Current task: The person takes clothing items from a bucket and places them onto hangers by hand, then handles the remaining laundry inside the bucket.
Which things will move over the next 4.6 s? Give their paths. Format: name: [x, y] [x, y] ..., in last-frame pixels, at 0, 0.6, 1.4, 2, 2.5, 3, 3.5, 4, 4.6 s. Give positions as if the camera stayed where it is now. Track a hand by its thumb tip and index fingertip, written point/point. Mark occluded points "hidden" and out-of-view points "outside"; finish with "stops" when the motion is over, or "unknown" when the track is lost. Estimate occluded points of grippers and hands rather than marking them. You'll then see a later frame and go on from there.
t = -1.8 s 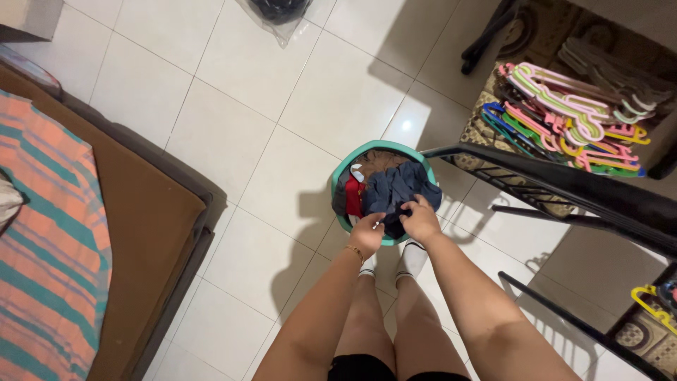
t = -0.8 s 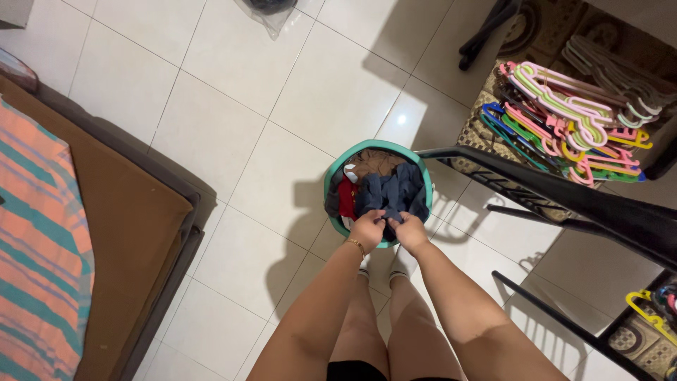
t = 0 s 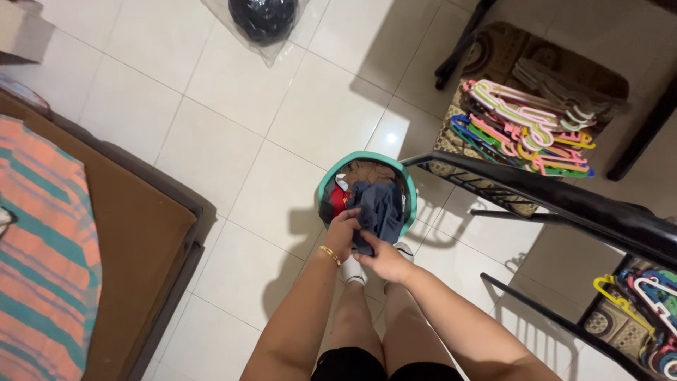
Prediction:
navy blue garment: [377, 215] [348, 197] [368, 210] [375, 224] [310, 275] [347, 240] [418, 245] [415, 231] [347, 259]
left hand: [359, 224]/[362, 210] [350, 210]/[354, 191] [273, 205]/[268, 188] [249, 207]/[274, 188] [285, 255]/[315, 200] [327, 222]/[341, 178] [362, 206]/[374, 190] [346, 213]/[355, 210] [327, 258]/[338, 220]
right hand: [355, 256]/[359, 232] [373, 205]/[389, 193] [463, 169]/[461, 169] [525, 155]/[547, 119] [429, 183]/[431, 155] [348, 232]/[340, 211] [558, 371]/[471, 207] [510, 189]/[525, 179] [381, 238]/[389, 228]

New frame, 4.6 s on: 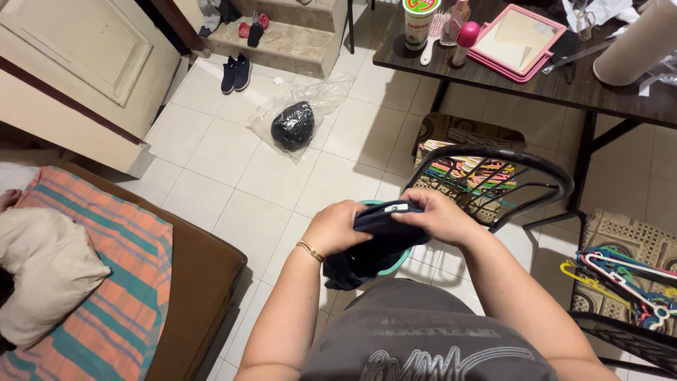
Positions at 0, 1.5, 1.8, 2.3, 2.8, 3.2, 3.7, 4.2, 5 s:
navy blue garment: [377, 238] [394, 234] [385, 233] [379, 235] [385, 238] [386, 238] [391, 238] [371, 209] [411, 200]
left hand: [365, 239]/[368, 217] [377, 236]/[369, 221] [362, 223]/[372, 213] [363, 223]/[370, 213] [372, 233]/[375, 226] [377, 251]/[378, 241] [383, 222]/[398, 214] [354, 198]/[380, 188] [300, 206]/[305, 194]
right hand: [396, 219]/[399, 215] [402, 216]/[398, 208] [403, 235]/[399, 208] [393, 237]/[398, 222] [396, 238]/[394, 229] [400, 238]/[393, 228] [402, 232]/[397, 205] [408, 226]/[401, 224] [582, 153]/[565, 151]

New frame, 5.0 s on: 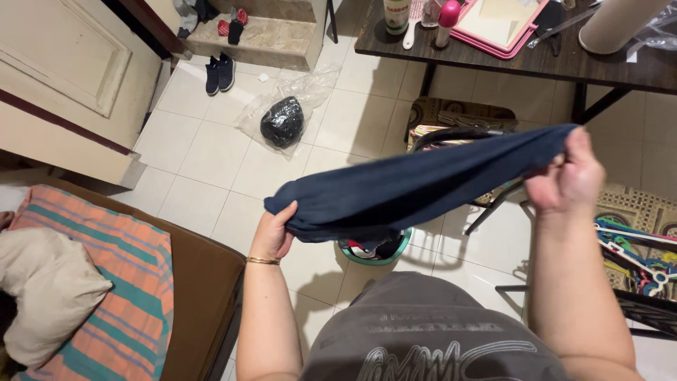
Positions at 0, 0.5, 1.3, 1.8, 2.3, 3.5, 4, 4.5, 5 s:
navy blue garment: [407, 190] [359, 201] [387, 212] [393, 218] [379, 189] [401, 216] [408, 209] [444, 207] [502, 232]
left hand: [295, 203]/[300, 189] [353, 215]/[359, 175] [363, 218]/[360, 193] [331, 217]/[344, 207] [374, 202]/[376, 163] [338, 214]/[339, 204] [302, 211]/[296, 190] [327, 197]/[315, 165] [397, 207]/[383, 155]
right hand: [580, 133]/[563, 131] [418, 207]/[423, 177] [419, 187]/[420, 186] [453, 176]/[455, 175] [410, 206]/[414, 201] [473, 201]/[456, 195] [499, 189]/[505, 190] [547, 202]/[562, 202] [595, 245]/[617, 248]

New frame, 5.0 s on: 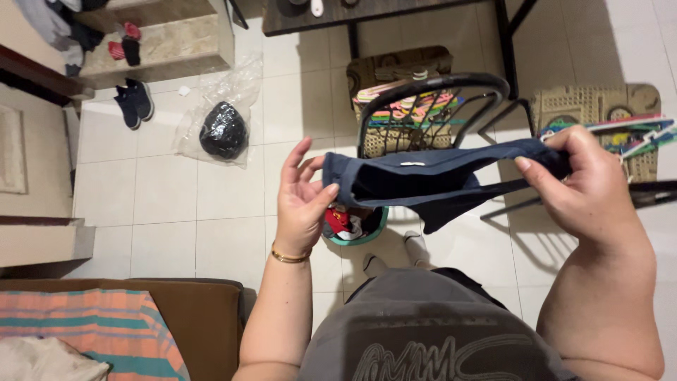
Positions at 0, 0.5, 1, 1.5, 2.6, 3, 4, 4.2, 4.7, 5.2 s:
navy blue garment: [439, 180] [509, 182] [516, 161] [528, 147] [530, 128] [526, 125] [523, 127] [522, 129] [518, 136] [529, 142]
white plastic hanger: [624, 133] [624, 133] [624, 133] [624, 133] [557, 145] [537, 159] [532, 151] [535, 146] [549, 132] [618, 112]
left hand: [336, 188]/[307, 141] [429, 179]/[421, 132] [483, 160]/[465, 128] [512, 151]/[501, 119] [517, 138]/[501, 116] [515, 138]/[495, 119] [513, 142]/[493, 123] [513, 144]/[494, 124] [507, 148]/[488, 128] [517, 145]/[492, 124]
right hand: [523, 165]/[541, 161] [613, 156]/[609, 160] [548, 166]/[549, 162] [569, 158]/[568, 150] [569, 169]/[562, 171] [538, 190]/[534, 192] [538, 190]/[530, 184] [536, 183]/[533, 177] [565, 163]/[549, 156] [659, 92]/[651, 88]

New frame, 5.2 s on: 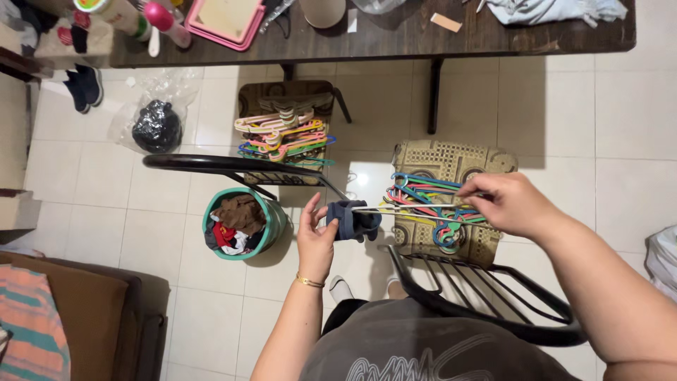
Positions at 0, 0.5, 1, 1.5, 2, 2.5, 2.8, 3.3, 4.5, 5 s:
navy blue garment: [352, 220] [358, 250] [355, 283] [350, 294] [347, 299] [347, 299] [343, 297] [341, 307] [292, 280] [290, 288]
white plastic hanger: [428, 212] [428, 261] [394, 295] [388, 300] [383, 300] [377, 289] [377, 286] [374, 296] [298, 319] [257, 311]
left hand: [335, 223]/[318, 195] [349, 248]/[327, 207] [341, 268]/[326, 233] [332, 275]/[310, 234] [329, 279]/[306, 238] [324, 272]/[313, 252] [317, 273]/[310, 255] [335, 295]/[331, 277] [208, 337]/[200, 332] [183, 340]/[176, 335]
right hand: [470, 200]/[463, 194] [469, 258]/[458, 249] [442, 293]/[438, 291] [439, 310]/[438, 314] [438, 311]/[438, 321] [432, 299]/[437, 309] [437, 289]/[441, 301] [429, 300]/[421, 310] [335, 231]/[348, 219] [362, 210]/[361, 211]

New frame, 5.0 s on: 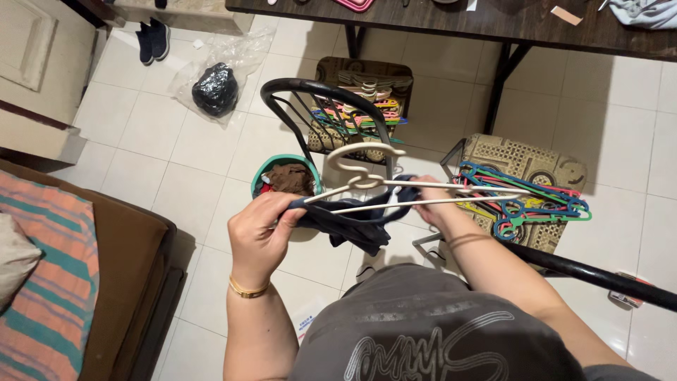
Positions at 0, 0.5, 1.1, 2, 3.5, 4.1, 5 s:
navy blue garment: [354, 220] [362, 212] [396, 199] [398, 196] [395, 211] [411, 207] [416, 203]
white plastic hanger: [370, 192] [343, 189] [360, 183] [377, 182] [398, 184] [424, 177] [447, 167]
left hand: [304, 204]/[298, 200] [280, 214]/[274, 208] [302, 208]/[296, 204] [320, 206]/[316, 201] [324, 194]/[299, 176] [356, 190]/[351, 190] [346, 188]/[324, 175]
right hand: [410, 179]/[408, 180] [469, 157]/[472, 144] [469, 158]/[471, 127] [446, 172]/[444, 157] [454, 182]/[460, 180] [480, 183]/[480, 182] [499, 172]/[503, 169]

